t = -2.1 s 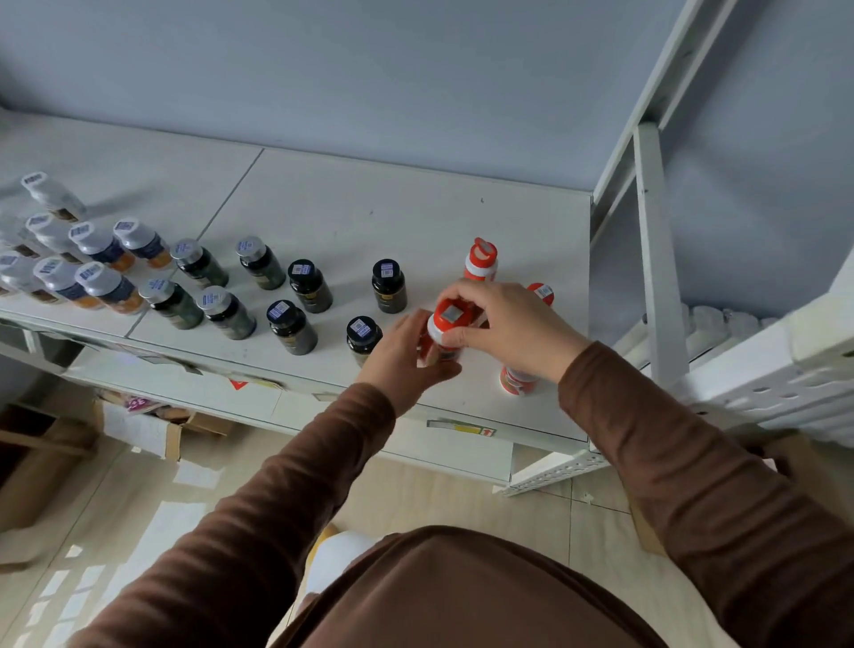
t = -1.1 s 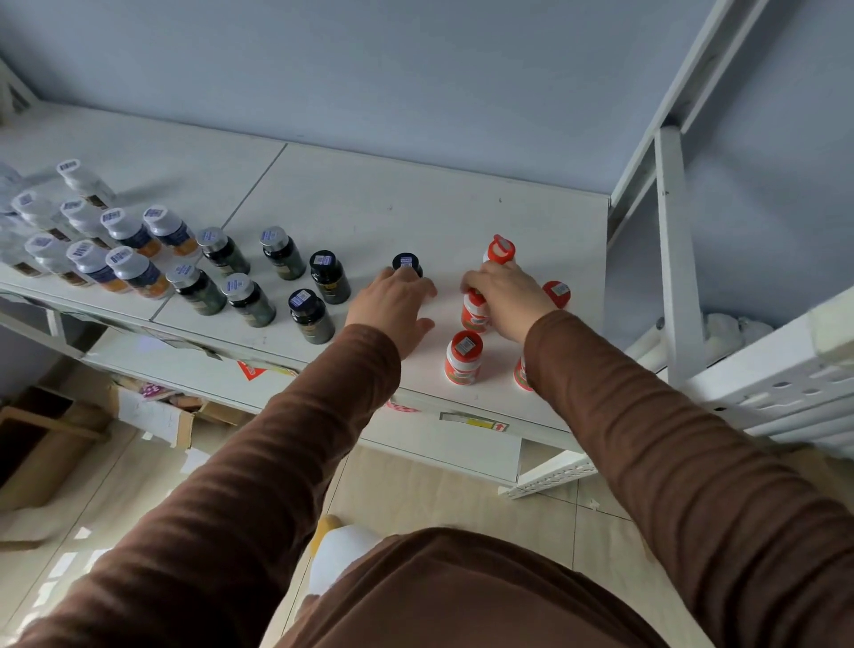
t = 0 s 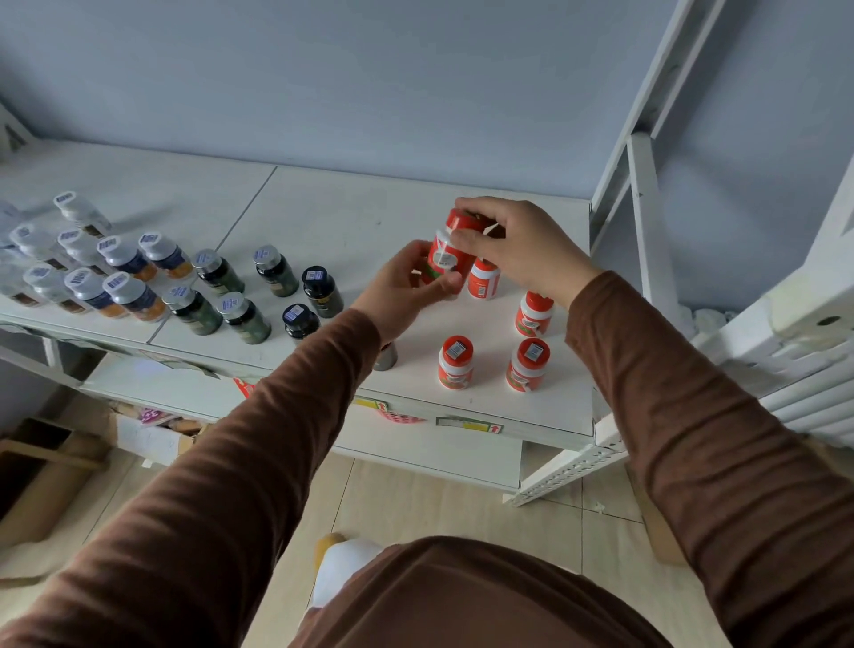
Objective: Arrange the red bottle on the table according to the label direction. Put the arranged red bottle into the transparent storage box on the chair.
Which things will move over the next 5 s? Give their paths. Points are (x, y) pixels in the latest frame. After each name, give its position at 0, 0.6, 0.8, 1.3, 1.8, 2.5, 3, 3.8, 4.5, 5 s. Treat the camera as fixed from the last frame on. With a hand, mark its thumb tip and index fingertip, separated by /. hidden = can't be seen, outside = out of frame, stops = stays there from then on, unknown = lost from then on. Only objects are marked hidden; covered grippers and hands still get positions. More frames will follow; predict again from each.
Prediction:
red and white bottle: (452, 246) (459, 308) (458, 314) stops
red and white bottle with open flip lid: (483, 277) (483, 277) (483, 277) (477, 261) (418, 185) (386, 190) (234, 242) outside outside outside
left hand: (459, 277)/(452, 259) (429, 297)/(437, 264) (435, 300)/(441, 269) (436, 285)/(440, 254) (434, 230)/(427, 211) (384, 209)/(415, 223) (329, 269)/(292, 240) outside outside outside
right hand: (453, 231)/(456, 200) (462, 307)/(458, 283) (461, 311)/(457, 285) (498, 268)/(482, 239) (425, 183)/(446, 189) (406, 165)/(410, 175) (269, 228)/(291, 214) outside outside outside

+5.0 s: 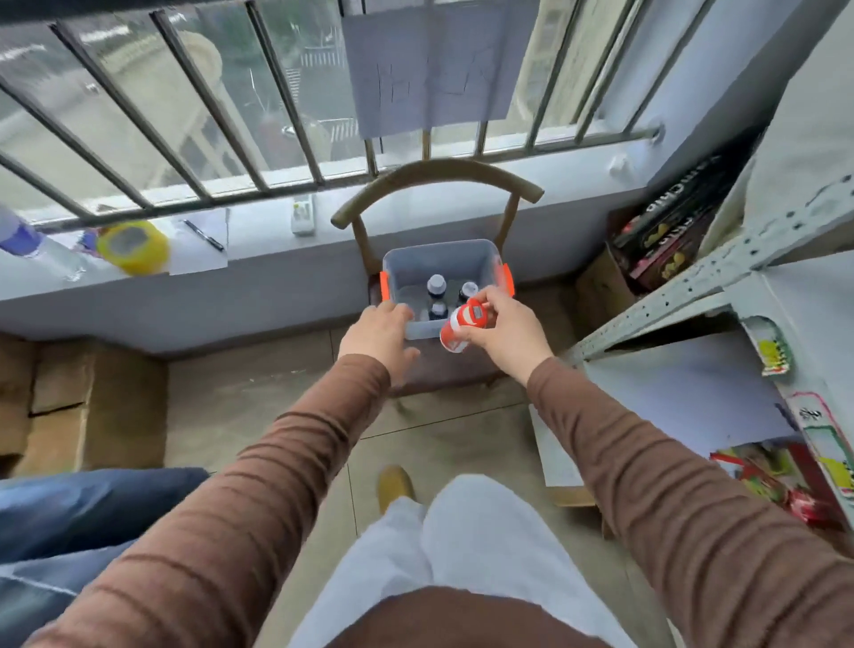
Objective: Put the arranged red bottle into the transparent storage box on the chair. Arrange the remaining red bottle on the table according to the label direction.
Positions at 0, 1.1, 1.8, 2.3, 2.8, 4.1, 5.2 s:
red and white bottle with open flip lid: (463, 326) (411, 272) (427, 305) (447, 348) hidden hidden hidden
left hand: (415, 348)/(408, 315) (400, 287)/(404, 265) (422, 290)/(428, 274) (616, 491)/(636, 458) outside unknown
right hand: (454, 331)/(471, 306) (417, 297)/(417, 289) (487, 309)/(494, 292) (679, 556)/(703, 531) outside unknown

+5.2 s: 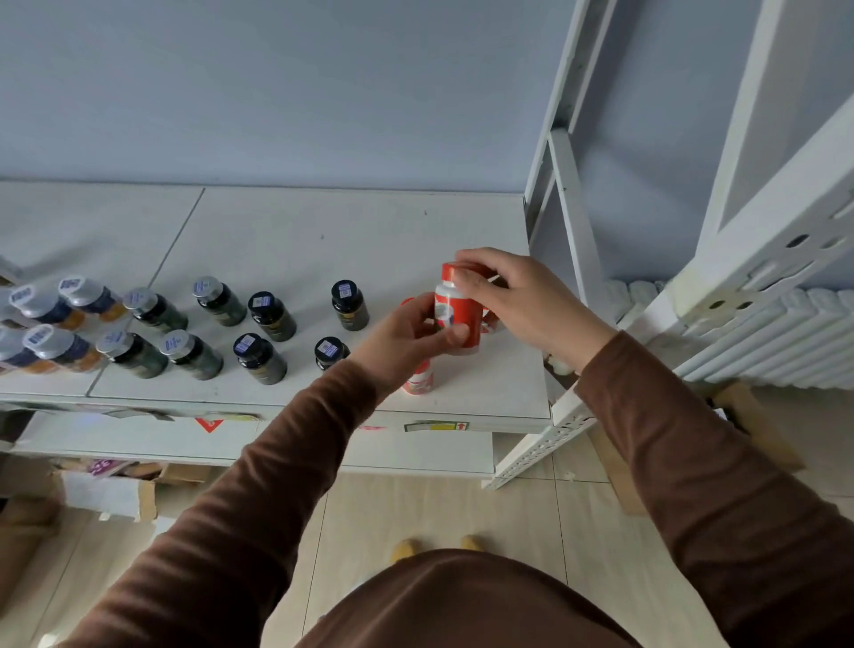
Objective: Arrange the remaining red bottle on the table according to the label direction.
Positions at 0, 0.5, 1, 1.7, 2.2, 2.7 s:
red and white bottle: (459, 307) (482, 350) (480, 362) stops
red and white bottle: (482, 305) (482, 305) (481, 307) (448, 247) (468, 254) (475, 302)
left hand: (469, 328)/(469, 312) (446, 338)/(452, 304) (437, 319)/(439, 296) (428, 228)/(459, 253) (468, 278)/(467, 261) (435, 290)/(432, 258)
right hand: (454, 272)/(452, 257) (482, 349)/(478, 326) (501, 306)/(488, 268) (448, 184)/(471, 214) (454, 226)/(466, 210) (472, 298)/(476, 275)

